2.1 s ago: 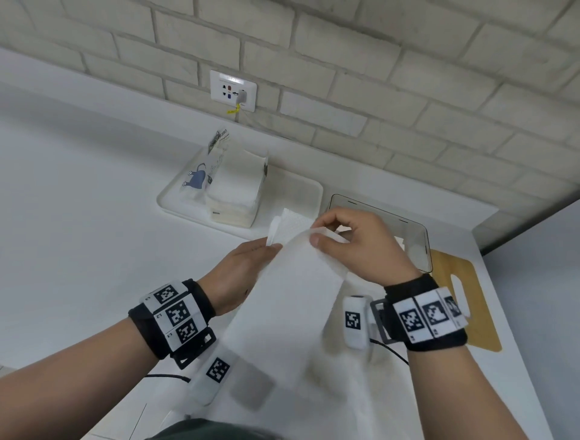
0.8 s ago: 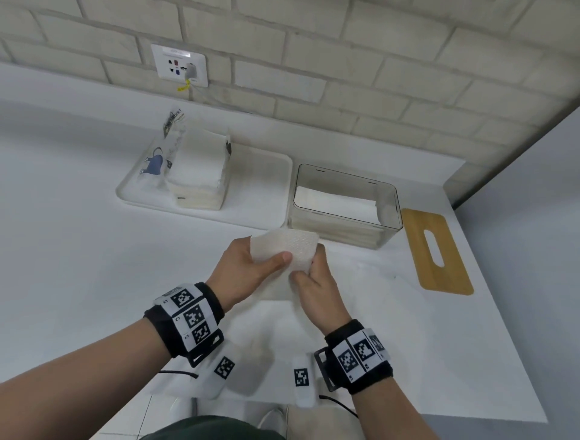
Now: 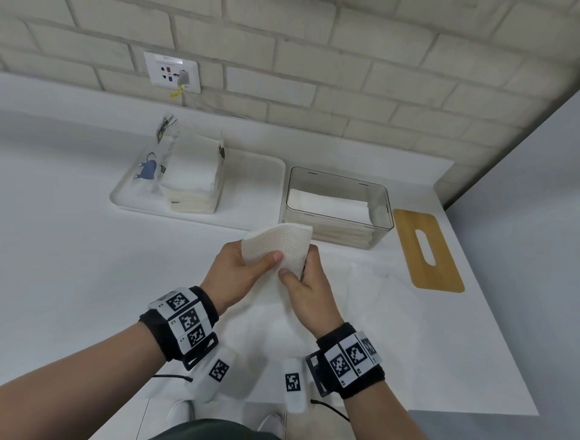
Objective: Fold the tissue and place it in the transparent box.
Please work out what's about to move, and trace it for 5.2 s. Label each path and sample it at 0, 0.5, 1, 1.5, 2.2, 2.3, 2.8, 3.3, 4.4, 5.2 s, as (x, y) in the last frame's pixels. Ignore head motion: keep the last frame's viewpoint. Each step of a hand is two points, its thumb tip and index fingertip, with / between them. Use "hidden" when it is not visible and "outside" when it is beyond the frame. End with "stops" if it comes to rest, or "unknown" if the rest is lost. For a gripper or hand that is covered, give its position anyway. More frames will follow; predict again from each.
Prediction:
white tissue stack: (276, 252) (377, 137) (323, 196) (335, 207) stops
white tissue stack: hidden hidden hidden hidden hidden (247, 275) (260, 253) (306, 271) (314, 274) (273, 258)
left hand: (278, 251)/(280, 242) (280, 297)/(260, 277) (247, 296)/(244, 281) (238, 274)/(239, 272) (246, 276)/(241, 270) (244, 271)/(239, 270) (246, 233)/(246, 221) (293, 258)/(320, 267) (308, 236)/(309, 261) (271, 237)/(271, 243)
right hand: (284, 269)/(289, 251) (394, 142)/(398, 129) (337, 195)/(328, 184) (344, 189)/(335, 182) (392, 320)/(411, 314) (391, 319)/(403, 312) (403, 300)/(413, 296) (392, 264)/(405, 255) (336, 260)/(344, 264) (369, 315)/(382, 314)

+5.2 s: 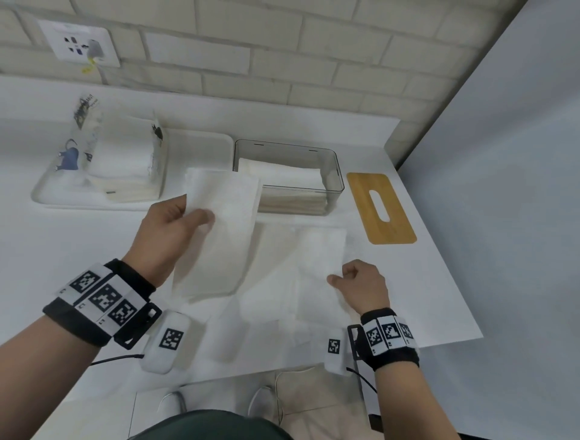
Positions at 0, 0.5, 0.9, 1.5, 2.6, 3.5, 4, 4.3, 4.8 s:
white tissue stack: (219, 234) (225, 232) (263, 251) (227, 225) (131, 210) (162, 221) (222, 227) (216, 217) (240, 197)
left hand: (212, 213)/(215, 219) (221, 202)/(229, 213) (239, 223)/(257, 226) (213, 201)/(221, 212) (112, 190)/(118, 213) (153, 199)/(162, 210) (190, 186)/(213, 197) (203, 197)/(212, 200) (236, 215)/(198, 155)
right hand: (330, 277)/(342, 274) (354, 258)/(359, 259) (278, 248)/(281, 234) (325, 242)/(343, 242) (274, 244)/(277, 222) (267, 202)/(272, 175) (233, 187)/(244, 155) (228, 170)/(250, 144) (251, 213)/(255, 191)

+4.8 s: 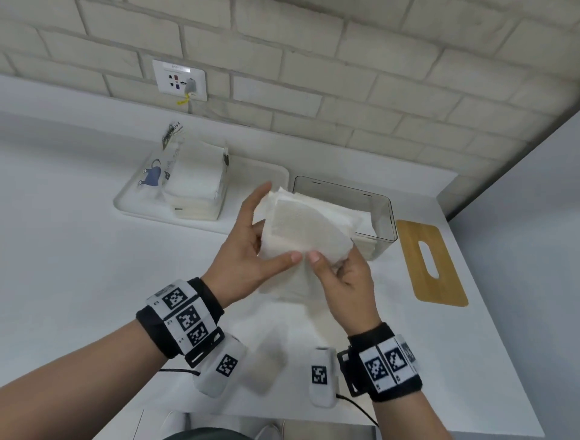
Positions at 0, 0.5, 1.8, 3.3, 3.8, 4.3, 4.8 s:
white tissue stack: (304, 238) (309, 250) (315, 251) (327, 259) (330, 256) (330, 260) (328, 261)
left hand: (297, 255)/(272, 193) (309, 262)/(303, 242) (313, 250)/(310, 237) (329, 273)/(324, 251) (336, 264)/(325, 234) (308, 237)/(304, 236) (312, 219)/(311, 224)
right hand: (311, 254)/(318, 234) (307, 265)/(326, 245) (325, 267)/(334, 253) (330, 280)/(338, 258) (329, 268)/(342, 249) (343, 264)/(349, 244) (348, 262)/(347, 246)

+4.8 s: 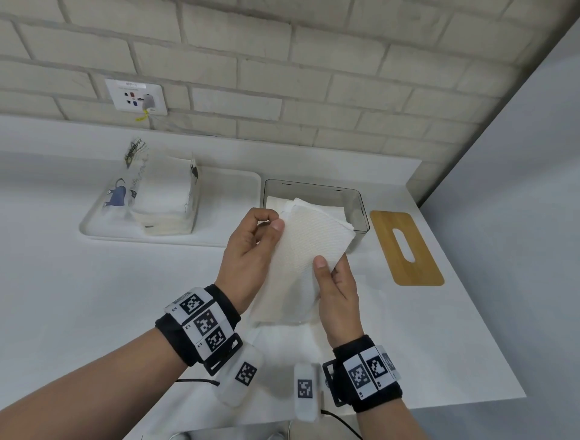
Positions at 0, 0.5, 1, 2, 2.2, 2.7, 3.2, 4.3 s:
white tissue stack: (301, 259) (303, 260) (301, 262) (303, 262) (306, 249) (287, 235) (276, 214) (311, 254)
left hand: (279, 219)/(279, 225) (285, 220)/(286, 225) (299, 271)/(296, 252) (300, 266)/(298, 249) (298, 248)/(300, 236) (283, 214)/(280, 210) (261, 200)/(258, 190) (295, 258)/(289, 218)
right hand: (321, 257)/(319, 241) (322, 259)/(322, 241) (305, 273)/(316, 252) (307, 280)/(315, 255) (312, 268)/(325, 244) (309, 280)/(320, 255) (290, 288)/(307, 248) (325, 247)/(341, 201)

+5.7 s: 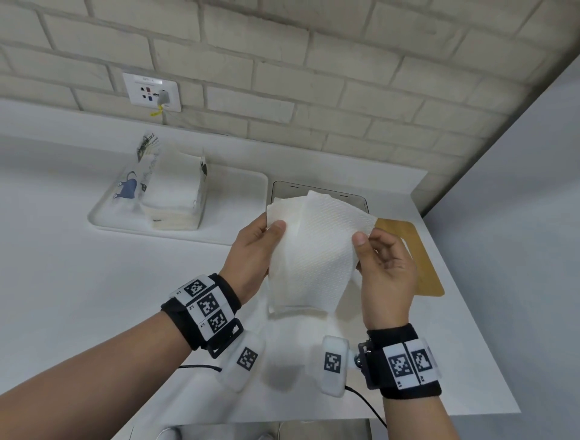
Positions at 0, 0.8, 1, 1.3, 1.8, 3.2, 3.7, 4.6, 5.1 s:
white tissue stack: (314, 254) (303, 263) (311, 248) (314, 251) (312, 253) (324, 190) (306, 217) (314, 215) (314, 215)
left hand: (280, 224)/(295, 217) (286, 212)/(300, 221) (315, 244)/(302, 216) (307, 246)/(307, 225) (304, 260)/(306, 239) (278, 288)/(267, 269) (274, 288)/(267, 271) (263, 228)/(264, 228) (261, 219)/(249, 237)
right hand: (358, 237)/(364, 233) (324, 234)/(331, 237) (336, 229)/(347, 228) (324, 239)/(334, 220) (319, 269)/(326, 242) (333, 185)/(329, 173) (319, 206)/(308, 204) (356, 316)/(366, 302) (384, 286)/(383, 277)

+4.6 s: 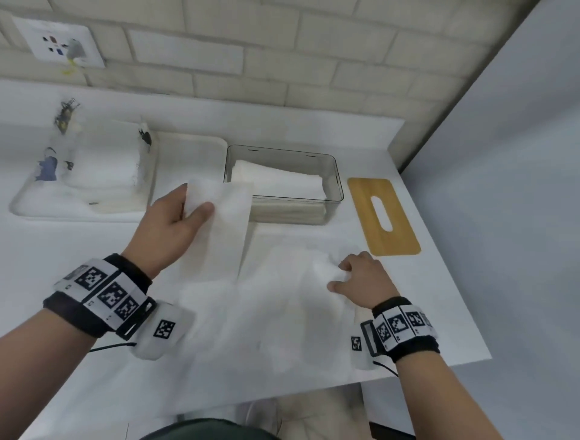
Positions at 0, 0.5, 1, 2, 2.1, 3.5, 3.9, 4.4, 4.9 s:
white tissue stack: (217, 231) (215, 234) (269, 255) (199, 234) (193, 236) (103, 232) (98, 239) (105, 243) (130, 236)
white tissue sheet: hidden hidden hidden (310, 277) (312, 276) (259, 265) (252, 286) (240, 278) (230, 224)
left hand: (210, 202)/(212, 202) (205, 192)/(194, 214) (248, 203)/(256, 218) (196, 210)/(197, 200) (188, 211)/(189, 203) (92, 203)/(89, 201) (85, 209)/(85, 207) (94, 215)/(94, 210) (122, 206)/(127, 208)
right hand: (329, 285)/(340, 268) (354, 252)/(353, 243) (308, 234)/(298, 216) (286, 281)/(306, 276) (292, 281)/(302, 279) (269, 262)/(270, 255) (249, 274)/(266, 267) (253, 280)/(254, 270) (241, 229)/(242, 202)

